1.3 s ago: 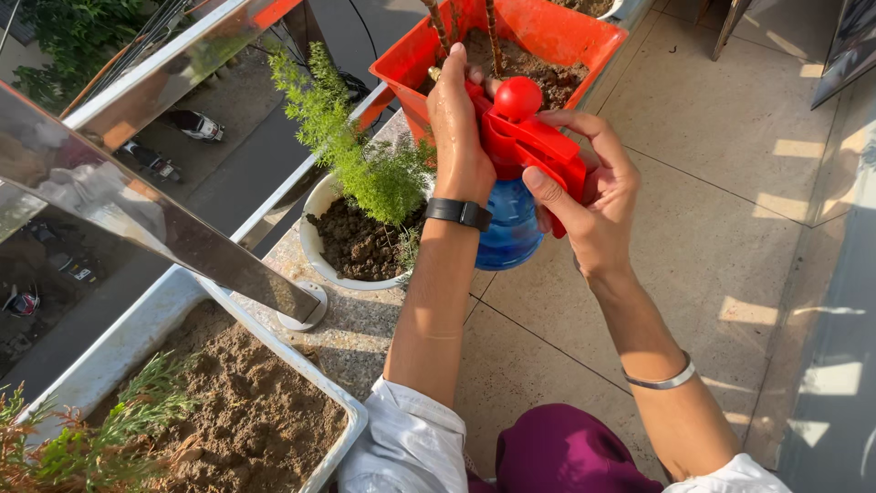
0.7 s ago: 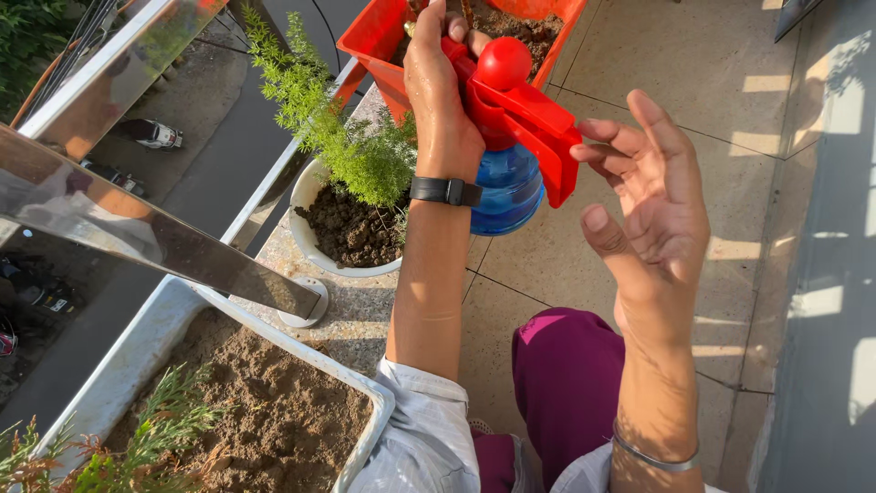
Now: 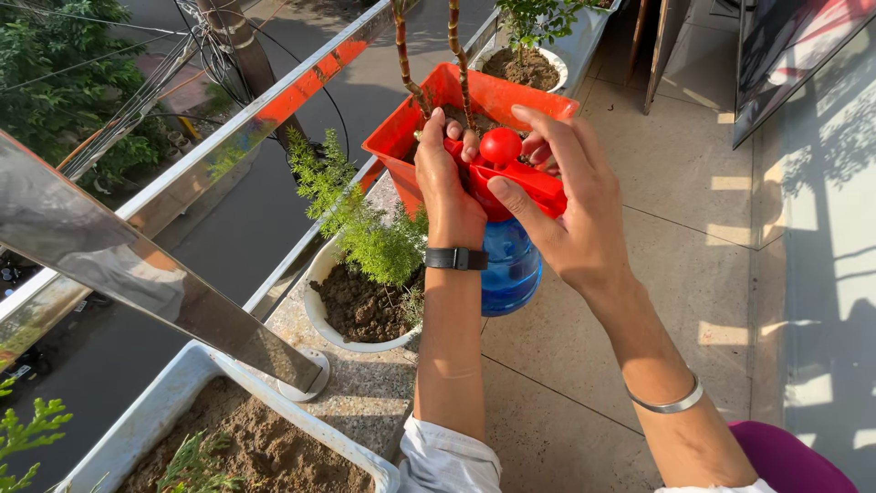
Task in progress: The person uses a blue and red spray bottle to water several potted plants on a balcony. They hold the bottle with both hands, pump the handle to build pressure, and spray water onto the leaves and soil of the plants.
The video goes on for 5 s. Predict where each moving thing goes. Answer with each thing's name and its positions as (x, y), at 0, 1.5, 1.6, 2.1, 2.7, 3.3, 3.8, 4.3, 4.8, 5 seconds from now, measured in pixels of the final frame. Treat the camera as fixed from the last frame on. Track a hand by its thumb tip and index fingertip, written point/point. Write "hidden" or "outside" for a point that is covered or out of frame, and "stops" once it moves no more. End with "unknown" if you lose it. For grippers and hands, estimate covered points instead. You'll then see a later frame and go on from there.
blue and red spray bottle: (506, 230) (512, 258) (517, 264) (513, 268) (522, 273) (511, 264) stops
left hand: (436, 111)/(446, 129) (469, 150)/(477, 166) (470, 149)/(476, 168) (469, 153)/(471, 168) (475, 156)/(480, 173) (464, 149)/(473, 167) (462, 152)/(466, 168) stops
right hand: (493, 182)/(516, 120) (534, 209)/(517, 191) (550, 186)/(540, 161) (542, 192)/(538, 168) (607, 145)/(610, 111) (529, 210)/(522, 187) (548, 172)/(546, 144) (526, 201)/(529, 174) (548, 178)/(549, 146) (528, 218)/(526, 189)

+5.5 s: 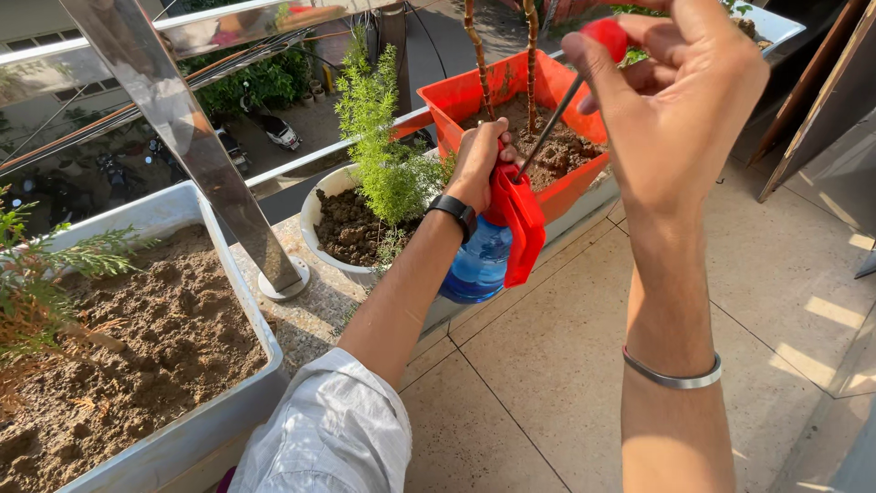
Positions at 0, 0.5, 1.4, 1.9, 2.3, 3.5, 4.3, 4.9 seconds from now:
blue and red spray bottle: (491, 236) (490, 233) (490, 233) (489, 231) (492, 231) (490, 227) (504, 235) (553, 204)
left hand: (503, 121)/(501, 134) (499, 112)/(497, 127) (500, 114)/(494, 125) (499, 112)/(497, 125) (502, 112)/(498, 129) (492, 112)/(495, 119) (485, 100)/(494, 127) (471, 26)/(500, 58)
right hand: (565, 51)/(585, 26) (513, 137)/(516, 110) (528, 103)/(539, 81) (522, 124)/(528, 100) (557, 74)/(574, 58) (508, 112)/(519, 97) (497, 161)/(524, 154) (665, 70)/(581, 101)

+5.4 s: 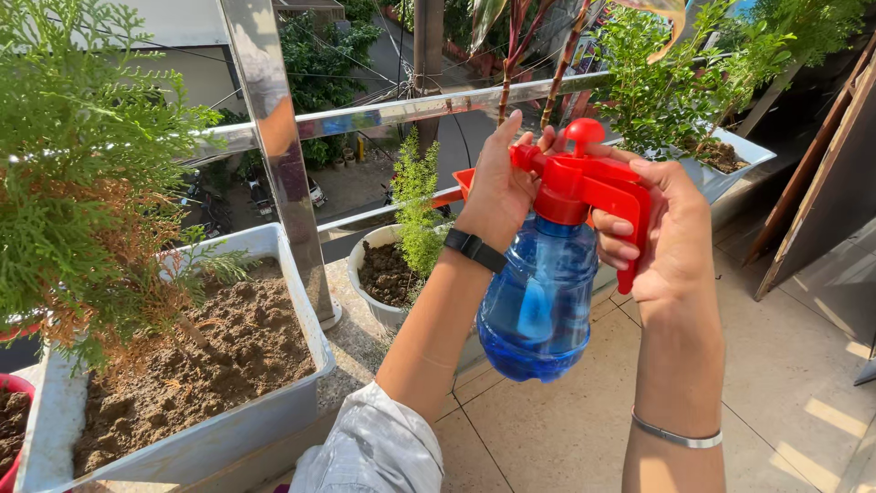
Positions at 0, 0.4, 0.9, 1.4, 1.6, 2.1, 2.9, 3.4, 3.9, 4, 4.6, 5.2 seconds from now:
blue and red spray bottle: (550, 260) (565, 266) (553, 278) (584, 305) (590, 309) (600, 319) (572, 332) (547, 327) (539, 322) (539, 322) (545, 323) (554, 325)
left hand: (515, 111)/(527, 133) (420, 116)/(405, 121) (431, 171)/(410, 177) (435, 174)/(424, 181) (443, 167)/(432, 168) (449, 255)/(474, 232) (448, 233)/(454, 214) (451, 233)/(464, 217) (455, 224)/(463, 206) (450, 219)/(459, 202) (439, 196)/(432, 193) (479, 223)/(472, 216)
right hand: (645, 167)/(589, 155) (661, 158)/(605, 149) (637, 168)/(585, 162) (653, 188)/(606, 185) (666, 197)/(620, 193) (669, 212)/(627, 204) (626, 238)/(592, 225) (578, 233)/(554, 226) (567, 230)/(543, 225) (570, 230)/(544, 226) (577, 233)/(551, 227) (593, 234)/(568, 226)

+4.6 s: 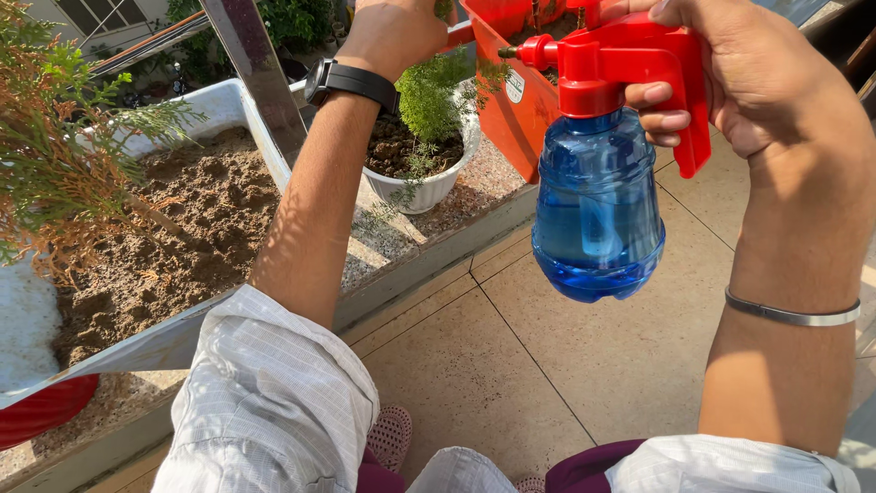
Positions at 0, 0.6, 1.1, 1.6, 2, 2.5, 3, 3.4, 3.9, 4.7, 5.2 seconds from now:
blue and red spray bottle: (597, 159) (607, 162) (612, 164) (611, 170) (592, 172) (565, 155) (572, 152) (582, 153) (586, 145) (587, 140) (581, 137)
left hand: (450, 27)/(442, 24) (502, 65)/(492, 56) (484, 104)/(478, 80) (470, 67)/(467, 44) outside outside outside outside outside outside/(417, 1) outside/(428, 9)
right hand: (661, 9)/(614, 20) (684, 9)/(638, 18) (693, 11)/(640, 20) (684, 14)/(628, 21) (671, 18)/(604, 22) outside outside outside outside outside outside

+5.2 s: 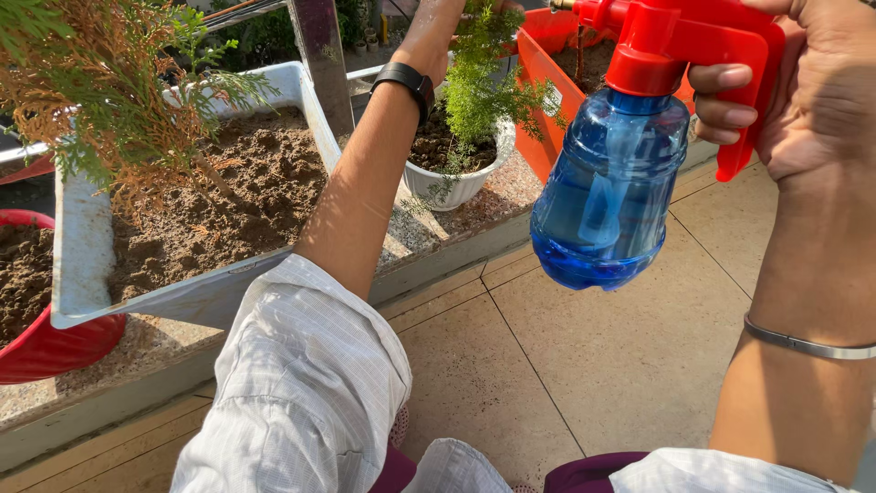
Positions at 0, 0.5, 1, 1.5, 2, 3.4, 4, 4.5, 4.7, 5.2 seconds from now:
blue and red spray bottle: (623, 144) (580, 186) (551, 269) (587, 299) (577, 316) (569, 300) (570, 307) (562, 316) (565, 316) (584, 302)
left hand: outside/(484, 13) outside outside (481, 155)/(478, 105) (490, 172)/(495, 164) (474, 199)/(478, 167) (477, 185)/(482, 171) (491, 167)/(497, 171) (492, 177)/(497, 183) (499, 177)/(503, 124)
right hand: outside/(704, 13) (688, 84)/(643, 71) (649, 228)/(617, 199) (672, 273)/(642, 235) (657, 296)/(626, 260) (642, 287)/(618, 253) (641, 293)/(614, 260) (635, 297)/(609, 269) (637, 295)/(613, 265) (672, 285)/(647, 252)

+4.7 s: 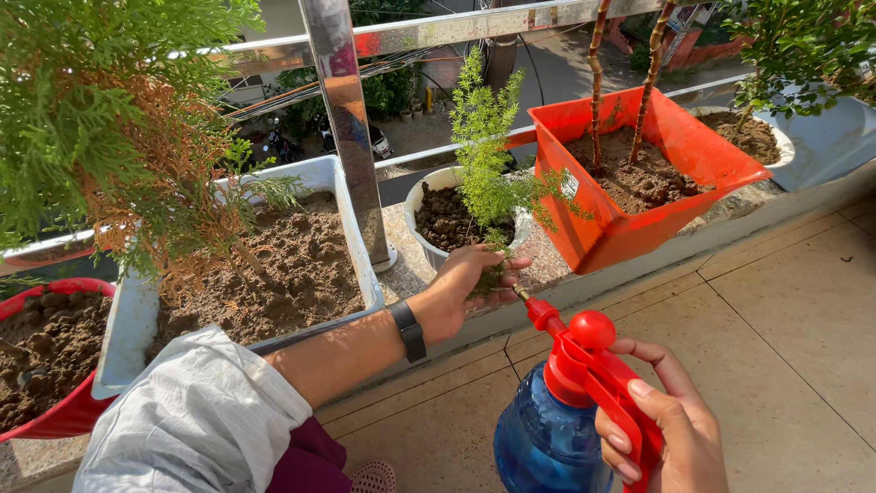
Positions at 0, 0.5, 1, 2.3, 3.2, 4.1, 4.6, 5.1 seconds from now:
blue and red spray bottle: (565, 403) (583, 389) (587, 384) (548, 336) (544, 321) (544, 338) (553, 334) (571, 283)
left hand: (496, 252)/(502, 258) (499, 255)/(503, 206) (499, 221)/(499, 211) (472, 253)/(489, 238) (468, 241)/(487, 229) (464, 233)/(488, 213) (482, 249)/(501, 205) (480, 232)/(491, 184)
right hand: (640, 386)/(617, 349) (674, 380)/(650, 340) (691, 376)/(669, 336) (635, 324)/(618, 297) (639, 313)/(623, 284) (630, 323)/(617, 299) (650, 317)/(633, 301) (643, 224)/(628, 218)

